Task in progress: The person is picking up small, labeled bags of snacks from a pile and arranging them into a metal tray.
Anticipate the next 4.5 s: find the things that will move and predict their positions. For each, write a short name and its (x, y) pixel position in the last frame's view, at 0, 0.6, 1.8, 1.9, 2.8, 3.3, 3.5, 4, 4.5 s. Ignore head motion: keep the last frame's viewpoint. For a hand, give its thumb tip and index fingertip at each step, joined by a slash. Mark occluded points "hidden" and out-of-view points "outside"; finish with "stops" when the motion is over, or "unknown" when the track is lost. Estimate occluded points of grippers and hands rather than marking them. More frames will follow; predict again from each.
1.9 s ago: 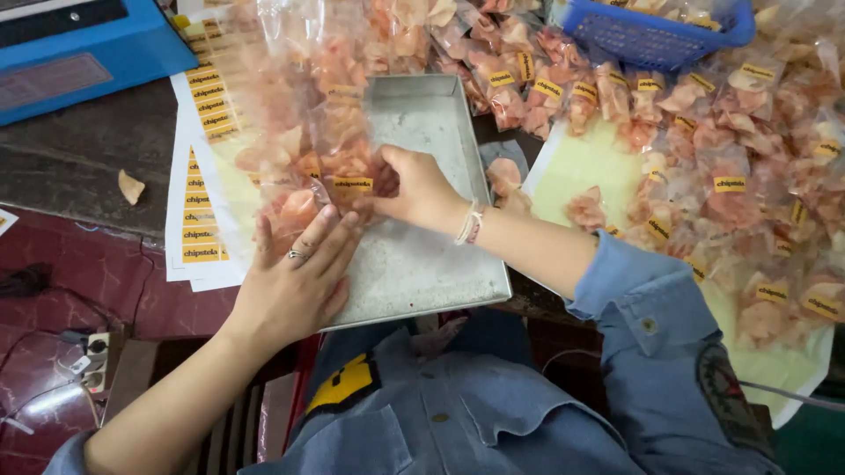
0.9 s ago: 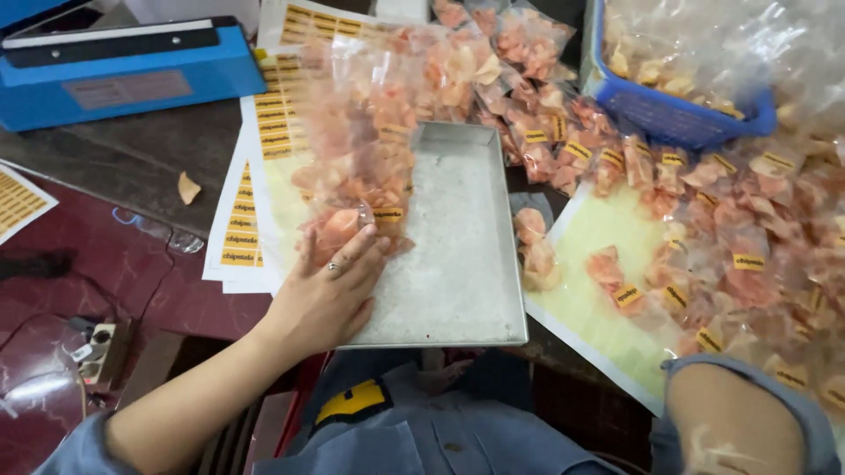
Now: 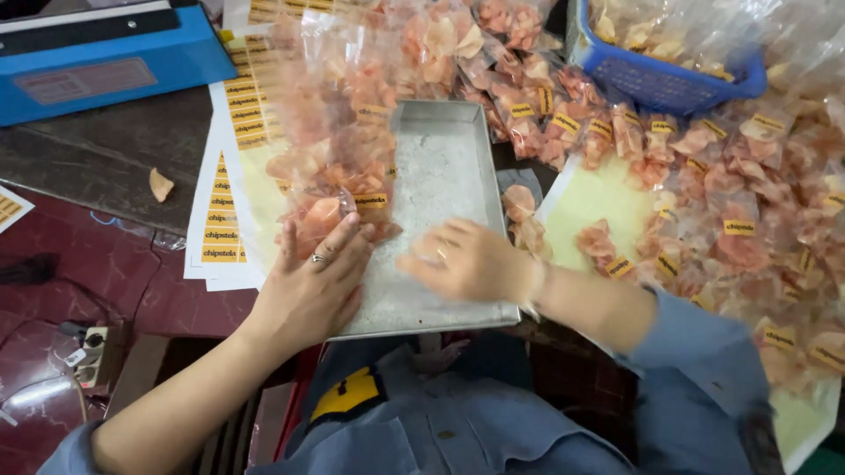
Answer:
small labeled bag of chips: (700, 137) (700, 137) (708, 145) (710, 139) (390, 217) (376, 215) (376, 215) (366, 213) (366, 213)
left hand: (357, 283)/(373, 240) (348, 286)/(369, 247) (367, 297)/(377, 253) (369, 298)/(375, 253) (373, 303)/(371, 249) (373, 296)/(371, 257) (375, 297)/(373, 248) (378, 296)/(370, 242) (377, 295)/(371, 241)
right hand: (410, 271)/(412, 262) (376, 223)/(368, 221) (704, 166)/(706, 157) (715, 150)/(699, 139) (397, 268)/(409, 267) (389, 269)/(394, 258) (393, 275)/(390, 262) (580, 242)/(579, 218) (575, 282)/(619, 264)

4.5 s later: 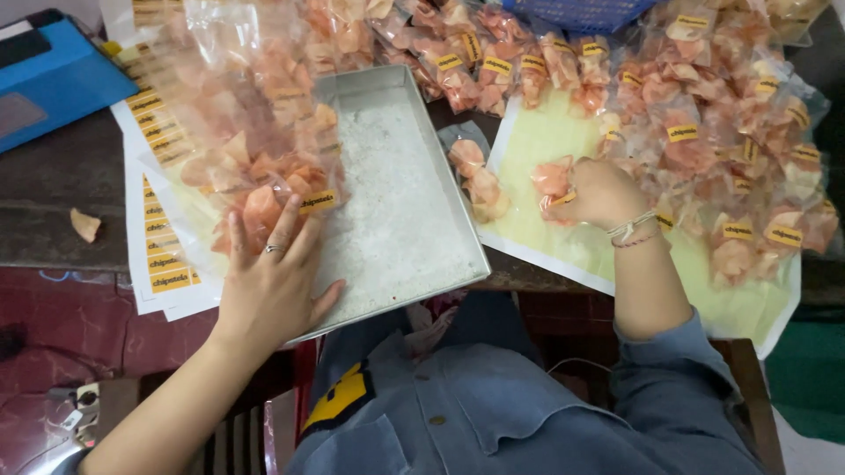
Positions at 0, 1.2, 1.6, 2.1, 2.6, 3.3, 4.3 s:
small labeled bag of chips: (557, 191) (317, 188) (337, 185) (315, 203) (305, 205) stops
small labeled bag of chips: (561, 63) (561, 63) (561, 63) (561, 63) (561, 63) (556, 72) (363, 212)
left hand: (339, 280)/(319, 227) (333, 286)/(326, 239) (336, 281)/(329, 238) (342, 279)/(342, 232) (341, 278)/(345, 243) (345, 279)/(338, 244) (314, 272)/(346, 230)
right hand: (535, 220)/(574, 192) (333, 215)/(297, 188) (337, 210)/(346, 136) (336, 211)/(340, 201) (371, 177)/(373, 135) (546, 68)/(555, 101) (363, 236)/(362, 194)

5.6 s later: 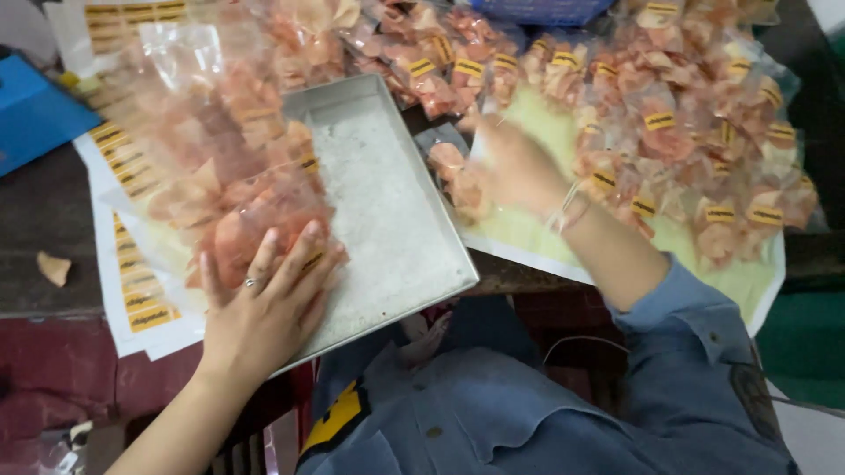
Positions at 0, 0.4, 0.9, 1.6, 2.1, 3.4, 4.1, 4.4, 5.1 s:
small labeled bag of chips: (564, 70) (563, 68) (568, 41) (298, 284) (312, 271) (273, 272) hidden hidden hidden
small labeled bag of chips: (428, 79) (428, 79) (428, 79) (428, 79) (428, 79) (386, 174) (331, 280) (331, 277) (313, 293)
left hand: (332, 281)/(339, 241) (334, 286)/(343, 244) (330, 290)/(340, 244) (340, 307)/(303, 250) (332, 302)/(341, 250) (311, 299)/(317, 239) (315, 342)/(312, 250) (305, 350)/(321, 264) (345, 320)/(332, 256)
right hand: (463, 163)/(462, 129) (556, 73)/(577, 67) (552, 70)/(574, 71) (329, 299)/(323, 277) (316, 290)/(299, 260) (382, 226)/(367, 196) (336, 313)/(332, 281) (335, 312)/(336, 276) (334, 127)/(347, 101)

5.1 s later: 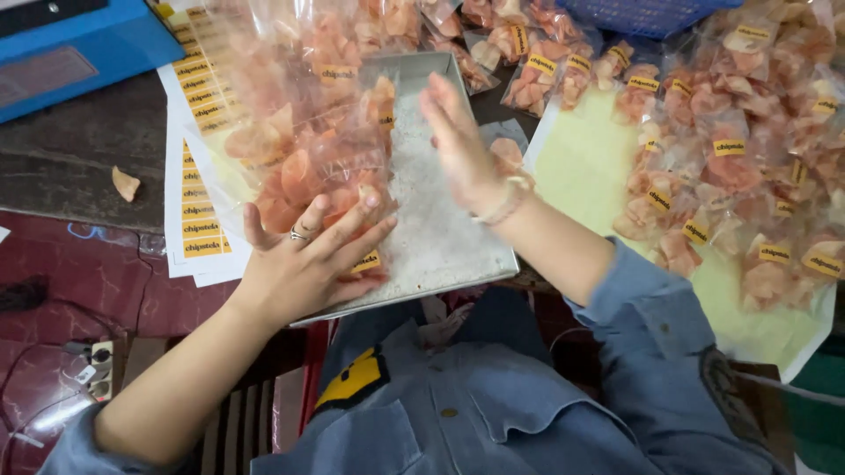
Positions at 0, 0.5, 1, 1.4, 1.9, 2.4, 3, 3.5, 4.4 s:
small labeled bag of chips: (535, 77) (535, 77) (535, 77) (535, 77) (535, 77) (535, 77) (536, 75) (539, 79) (380, 50)
right hand: (423, 93)/(430, 74) (387, 94)/(383, 79) (377, 52)/(364, 34) (363, 47)/(332, 35) (370, 60)/(353, 42) (372, 51)/(377, 19) (543, 70)/(565, 42) (526, 104)/(541, 61) (389, 81)/(400, 53)

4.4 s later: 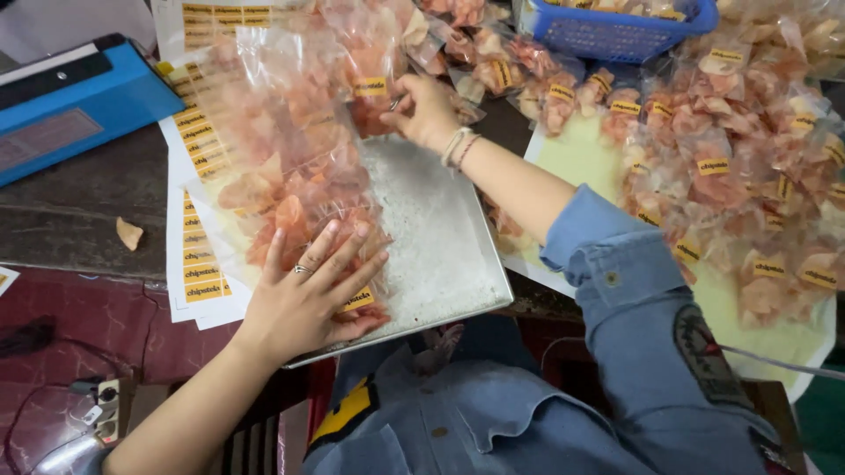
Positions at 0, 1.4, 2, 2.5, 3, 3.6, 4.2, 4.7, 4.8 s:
small labeled bag of chips: (558, 103) (565, 108) (410, 97) (367, 117) stops
small labeled bag of chips: (495, 74) (495, 74) (495, 74) (495, 74) (495, 74) (493, 84) (440, 78) (380, 127) (381, 129)
right hand: (382, 120)/(391, 93) (549, 108)/(559, 99) (409, 118)/(416, 90) (368, 138)/(382, 111) (387, 130)/(401, 90) (494, 111)/(498, 91) (439, 77)/(419, 54) (374, 131)/(371, 115) (400, 153)/(371, 118)

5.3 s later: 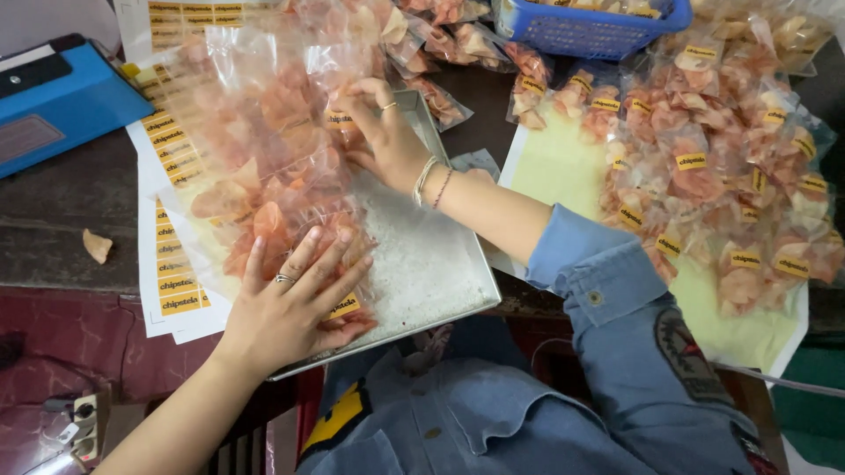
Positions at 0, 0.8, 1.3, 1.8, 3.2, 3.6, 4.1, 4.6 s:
small labeled bag of chips: (346, 123) (352, 131) (353, 128) (360, 135) (360, 135) (360, 135) hidden hidden
small labeled bag of chips: hidden hidden hidden hidden (523, 52) (404, 129) (369, 149) (367, 144)
right hand: (349, 152)/(334, 110) (361, 161)/(354, 130) (346, 169)/(353, 137) (415, 99)/(405, 95) (562, 10)/(560, 15) (424, 86)/(430, 99) (373, 192)/(397, 118) (363, 174)/(376, 129)

